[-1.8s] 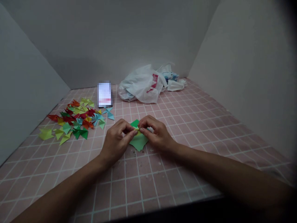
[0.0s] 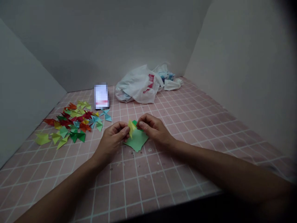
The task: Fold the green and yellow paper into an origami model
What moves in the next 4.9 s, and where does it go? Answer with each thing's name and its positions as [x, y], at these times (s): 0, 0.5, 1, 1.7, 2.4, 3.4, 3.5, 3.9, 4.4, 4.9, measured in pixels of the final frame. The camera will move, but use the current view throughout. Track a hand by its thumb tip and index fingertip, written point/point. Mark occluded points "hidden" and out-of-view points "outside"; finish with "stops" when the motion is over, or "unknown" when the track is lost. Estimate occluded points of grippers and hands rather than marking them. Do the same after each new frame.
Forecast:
left hand: [132, 127]/[129, 129] [134, 131]/[131, 130] [134, 132]/[130, 130] [133, 135]/[134, 136] [131, 134]/[133, 135] [132, 133]/[132, 134] stops
right hand: [138, 124]/[139, 126] [137, 128]/[140, 130] [134, 133]/[133, 132] [133, 136]/[135, 135] [132, 136]/[134, 133] [134, 131]/[134, 132] [134, 131]/[134, 132] [134, 132]/[134, 132] [136, 132]/[135, 135] [134, 134]/[135, 134]

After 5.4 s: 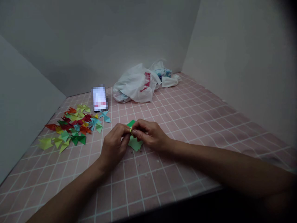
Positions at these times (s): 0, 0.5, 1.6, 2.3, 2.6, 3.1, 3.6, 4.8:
yellow folded origami paper: [131, 130] [131, 130] [134, 128] [131, 128] [132, 130] [132, 131] [132, 132] [133, 136]
left hand: [129, 133]/[131, 135] [128, 133]/[132, 136] [127, 131]/[130, 134] [129, 128]/[124, 127] [129, 129]/[124, 126] [131, 131]/[126, 128] [130, 131]/[125, 129] [132, 130]/[129, 132]
right hand: [132, 133]/[133, 134] [134, 133]/[133, 136] [135, 128]/[137, 127] [137, 133]/[137, 127] [134, 132]/[137, 129] [133, 132]/[137, 132] [131, 128]/[136, 132] [131, 132]/[134, 132]

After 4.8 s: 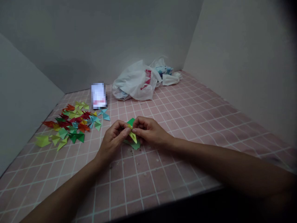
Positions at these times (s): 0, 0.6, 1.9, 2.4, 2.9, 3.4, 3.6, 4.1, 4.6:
left hand: [131, 128]/[129, 131] [133, 131]/[130, 131] [136, 133]/[129, 132] [128, 126]/[128, 127] [131, 126]/[130, 128] [133, 128]/[130, 129] [134, 129]/[130, 129] [133, 129]/[129, 129] [130, 127]/[130, 131]

